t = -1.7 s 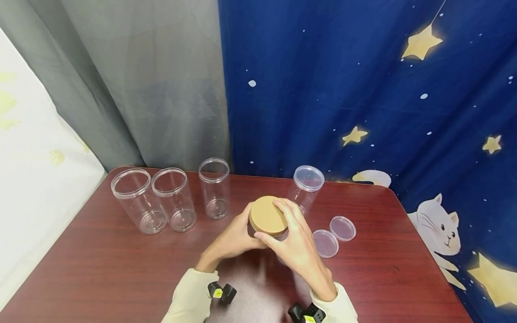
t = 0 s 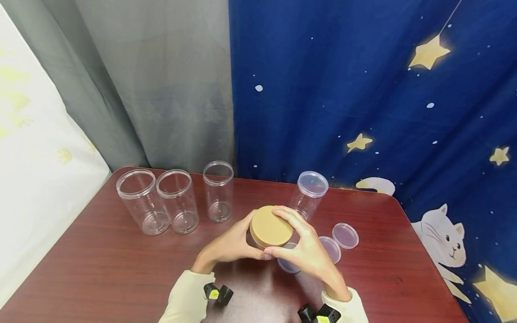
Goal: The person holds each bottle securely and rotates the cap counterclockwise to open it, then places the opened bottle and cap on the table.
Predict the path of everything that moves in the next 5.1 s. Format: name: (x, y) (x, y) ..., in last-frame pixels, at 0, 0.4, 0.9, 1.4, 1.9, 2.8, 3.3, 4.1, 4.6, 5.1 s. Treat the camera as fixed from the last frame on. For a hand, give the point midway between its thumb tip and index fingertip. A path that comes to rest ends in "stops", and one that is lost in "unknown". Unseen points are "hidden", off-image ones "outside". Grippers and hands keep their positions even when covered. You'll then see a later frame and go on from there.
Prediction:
short clear plastic jar: (266, 239) (265, 235) (266, 234) (266, 234) (265, 235) (259, 235) (258, 233) (257, 237) stops
right hand: (264, 231) (267, 225) (264, 221) (261, 222) (261, 222) (256, 224) (255, 219) (254, 226) (255, 228) (255, 234)

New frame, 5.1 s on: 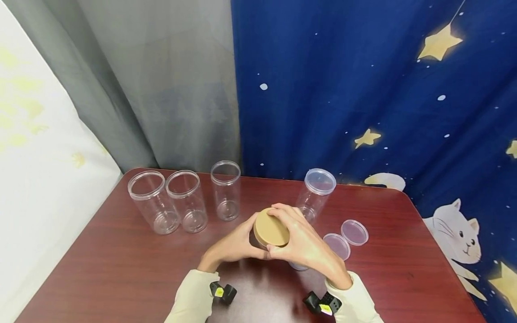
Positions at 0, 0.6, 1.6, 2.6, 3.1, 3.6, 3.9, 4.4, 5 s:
gold screw lid: (271, 227) (276, 227) (301, 232) (322, 252) (322, 265) (325, 270) (324, 276) stops
short clear plastic jar: (263, 237) (262, 231) (262, 218) (249, 211) (245, 208) stops
left hand: (267, 234) (265, 231) (258, 220) (243, 213) (239, 211) (237, 210) stops
right hand: (263, 232) (268, 230) (291, 231) (317, 254) (320, 267) (323, 270) (323, 278) stops

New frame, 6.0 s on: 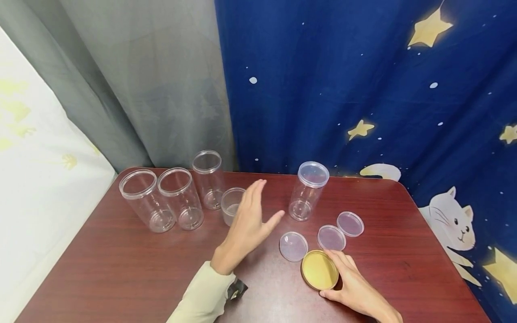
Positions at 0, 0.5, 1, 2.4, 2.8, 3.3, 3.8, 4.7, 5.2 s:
tall clear plastic jar: (306, 194) (306, 194) (307, 193) (279, 201) (275, 205) (277, 209) (276, 210) (273, 214) (276, 215)
translucent plastic screw lid: (313, 173) (313, 173) (313, 173) (286, 177) (281, 181) (283, 186) (284, 187) (282, 195) (287, 199)
left hand: (268, 196) (294, 197) (303, 188) (280, 195) (276, 199) (277, 203) (276, 204) (274, 210) (278, 214)
right hand: (317, 273) (317, 273) (316, 273) (316, 274) (317, 276) (316, 277) (322, 262) (290, 204) (282, 201)

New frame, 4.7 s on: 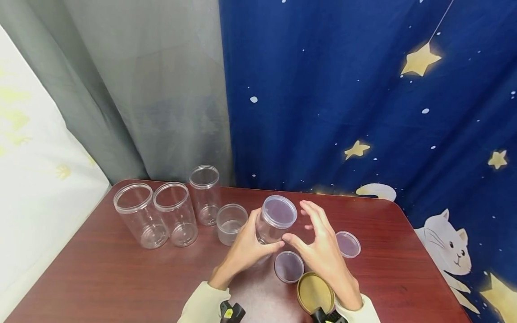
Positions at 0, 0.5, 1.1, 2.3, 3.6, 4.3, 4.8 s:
tall clear plastic jar: (270, 231) (273, 232) (274, 238) (274, 240) (272, 242) (269, 243) (270, 238)
translucent plastic screw lid: (279, 211) (284, 216) (284, 219) (285, 223) (283, 224) (281, 226) (278, 218)
left hand: (271, 227) (275, 231) (277, 236) (276, 237) (275, 239) (272, 244) (273, 237)
right hand: (287, 221) (279, 218) (277, 222) (275, 227) (277, 230) (276, 232) (278, 221)

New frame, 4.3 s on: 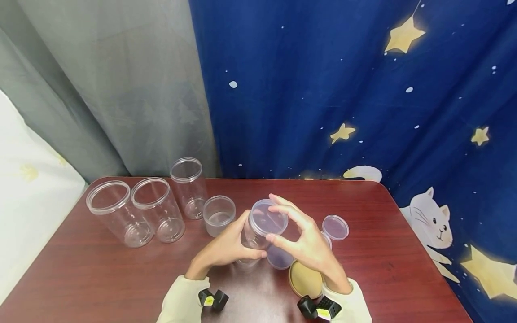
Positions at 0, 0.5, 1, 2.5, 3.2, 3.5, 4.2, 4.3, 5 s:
translucent plastic screw lid: (268, 217) (265, 208) (266, 212) (267, 215) (266, 211) (265, 211) (260, 215) (260, 215) (258, 220)
right hand: (263, 224) (265, 212) (262, 213) (264, 211) (258, 215) (257, 215) (254, 219) (253, 220) (253, 223)

